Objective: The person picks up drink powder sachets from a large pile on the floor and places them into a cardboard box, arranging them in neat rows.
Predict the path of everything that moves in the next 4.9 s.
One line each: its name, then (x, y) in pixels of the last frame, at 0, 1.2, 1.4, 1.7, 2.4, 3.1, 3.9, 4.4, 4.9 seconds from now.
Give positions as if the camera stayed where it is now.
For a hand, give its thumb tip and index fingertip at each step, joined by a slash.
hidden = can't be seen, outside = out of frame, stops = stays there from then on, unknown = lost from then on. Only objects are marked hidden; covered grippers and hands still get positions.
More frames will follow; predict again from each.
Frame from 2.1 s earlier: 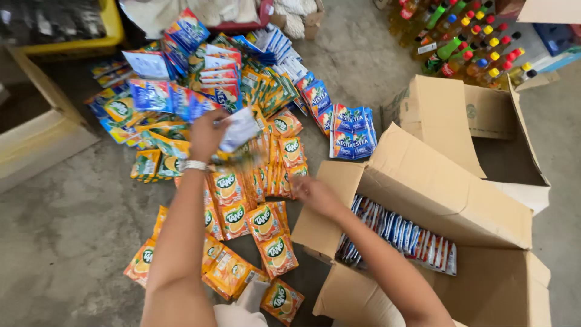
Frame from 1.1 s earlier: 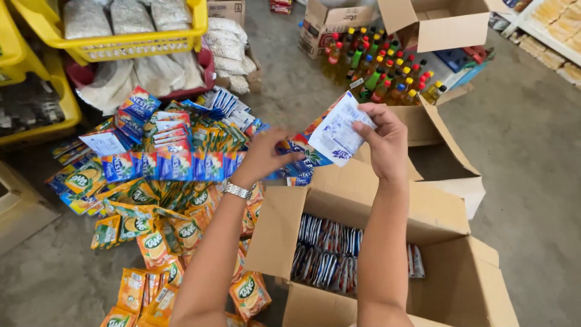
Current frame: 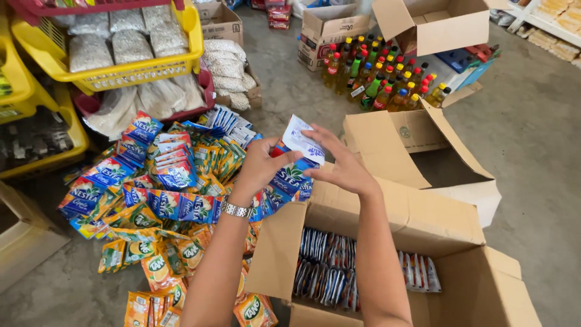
strip of blue Nestea Apple sachets: (286, 177) (297, 166) (303, 164) (303, 160) (290, 148) (318, 144) (276, 149) (295, 147) (307, 146)
left hand: (299, 153)/(295, 152) (281, 178)/(278, 168) (286, 175)/(280, 173) (310, 157)/(299, 155) (291, 137)/(277, 136) (282, 169)/(276, 166) (274, 134)/(263, 141) (271, 173)/(266, 154) (266, 167)/(255, 149)
right hand: (306, 176)/(304, 134) (346, 136)/(345, 130) (354, 136)/(356, 126) (329, 140)/(331, 124) (284, 165)/(287, 138) (353, 126)/(372, 112) (272, 163)/(286, 129) (312, 142)/(329, 118) (322, 141)/(345, 114)

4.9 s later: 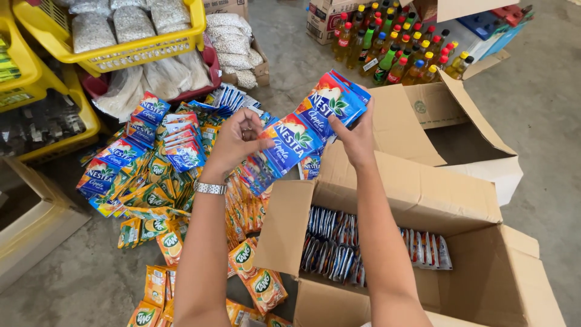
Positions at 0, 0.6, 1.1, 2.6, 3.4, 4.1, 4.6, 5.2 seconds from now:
strip of blue Nestea Apple sachets: (313, 123) (293, 130) (271, 139) (285, 132) (299, 133) (303, 142) (326, 152) (392, 269)
left hand: (271, 146)/(259, 128) (277, 125)/(260, 104) (268, 111)/(248, 98) (281, 121)/(276, 121) (270, 125)/(264, 118) (286, 135)/(287, 126) (326, 164)/(315, 137) (381, 309)/(382, 278)
right hand: (329, 117)/(353, 87) (307, 132)/(328, 92) (280, 144)/(294, 104) (300, 131)/(332, 92) (311, 124)/(339, 101) (308, 139)/(337, 104) (340, 155)/(357, 122) (391, 298)/(400, 282)

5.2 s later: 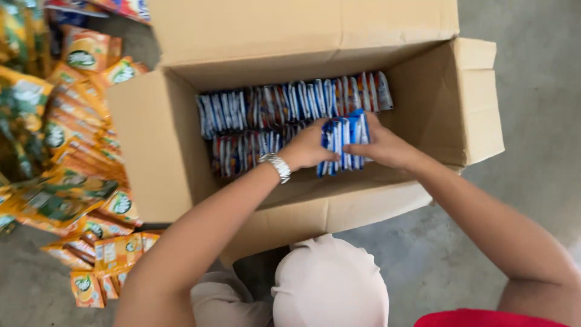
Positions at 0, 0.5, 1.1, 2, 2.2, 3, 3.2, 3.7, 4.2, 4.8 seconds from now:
strip of blue Nestea Apple sachets: (343, 143) (363, 138) (341, 146) (340, 127) (256, 289) (256, 289) (256, 289) hidden hidden hidden
left hand: (339, 159)/(333, 121) (354, 156)/(346, 128) (325, 139)/(328, 133) outside outside outside outside (90, 134)/(47, 67) outside outside/(27, 77)
right hand: (346, 150)/(353, 120) (356, 149)/(356, 145) (344, 157)/(343, 144) (363, 107)/(362, 112) (252, 160)/(261, 162) (116, 190)/(108, 185) (99, 169)/(102, 161) outside (34, 232)/(17, 205) outside

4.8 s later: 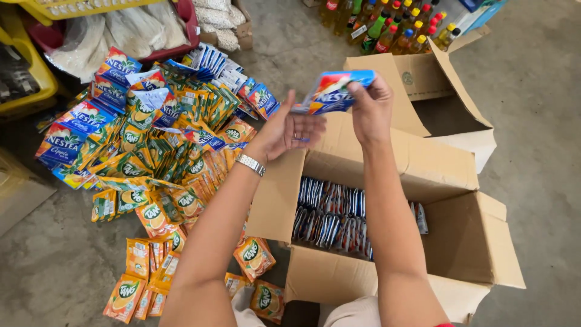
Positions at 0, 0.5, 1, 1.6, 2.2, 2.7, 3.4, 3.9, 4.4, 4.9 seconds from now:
strip of blue Nestea Apple sachets: (327, 94) (319, 114) (293, 145) (304, 123) (303, 117) (326, 115) (301, 127) (320, 116) (325, 110) (329, 110)
left hand: (290, 92)/(322, 121) (274, 108)/(286, 109) (267, 122)/(274, 128) (262, 114)/(272, 128) (289, 133)/(293, 122) (283, 138)/(287, 163) (296, 119)/(293, 118) (288, 116)/(271, 112) (292, 129)/(292, 121) (276, 128)/(280, 155)
right hand: (348, 87)/(351, 78) (340, 103)/(348, 82) (302, 142)/(309, 128) (313, 122)/(315, 109) (318, 105)/(326, 92) (345, 98)/(335, 95) (308, 118)/(307, 109) (323, 112)/(321, 106) (340, 98)/(334, 91) (351, 98)/(342, 88)

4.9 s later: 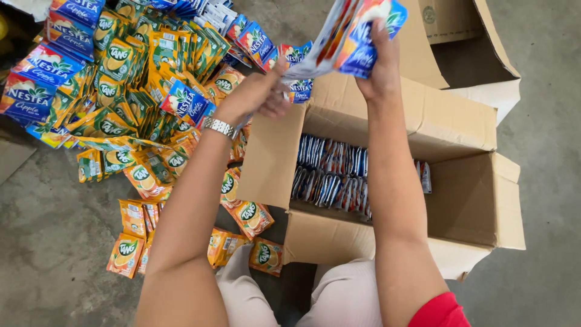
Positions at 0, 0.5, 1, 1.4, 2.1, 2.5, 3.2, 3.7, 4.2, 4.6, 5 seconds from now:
strip of blue Nestea Apple sachets: (354, 38) (313, 65) (330, 48) (331, 42) (328, 61) (318, 61) (329, 55) (328, 55) (330, 52) (316, 59) (320, 68)
left hand: (282, 61)/(286, 96) (297, 50)/(300, 54) (285, 40)/(267, 18) (294, 59)/(299, 56) (281, 61)/(283, 77) (286, 54)/(291, 63) (296, 66)/(304, 57) (302, 67)/(304, 72) (274, 53)/(292, 84) (305, 57)/(306, 49) (320, 72)/(304, 60)
right hand: (384, 22)/(372, 6) (311, 53)/(311, 44) (331, 42)/(343, 2) (339, 30)/(350, 2) (341, 50)/(341, 13) (319, 48)/(325, 29) (343, 43)/(348, 14) (347, 36)/(334, 37) (367, 31)/(351, 27) (321, 44)/(331, 16) (338, 53)/(340, 23)

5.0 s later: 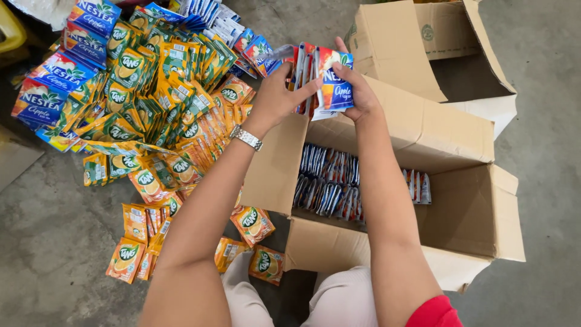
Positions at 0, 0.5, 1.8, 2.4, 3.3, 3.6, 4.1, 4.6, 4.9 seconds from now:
strip of blue Nestea Apple sachets: (318, 80) (322, 79) (377, 156) (402, 244) (432, 260) (424, 264) (421, 270) (415, 263) (418, 269)
left hand: (318, 84)/(303, 72) (301, 59)/(274, 19) (379, 191)/(356, 127) (405, 268)/(383, 220) (433, 288)/(419, 240) (425, 290)/(406, 238) (414, 289)/(410, 246) (392, 281)/(403, 246) (398, 280)/(410, 250)
right hand: (335, 66)/(337, 39) (351, 63)/(337, 32) (404, 148)/(378, 153) (420, 249)/(406, 236) (446, 263)/(458, 245) (428, 260)/(423, 252) (428, 269)/(431, 260) (408, 270)/(436, 255) (412, 272)/(442, 256)

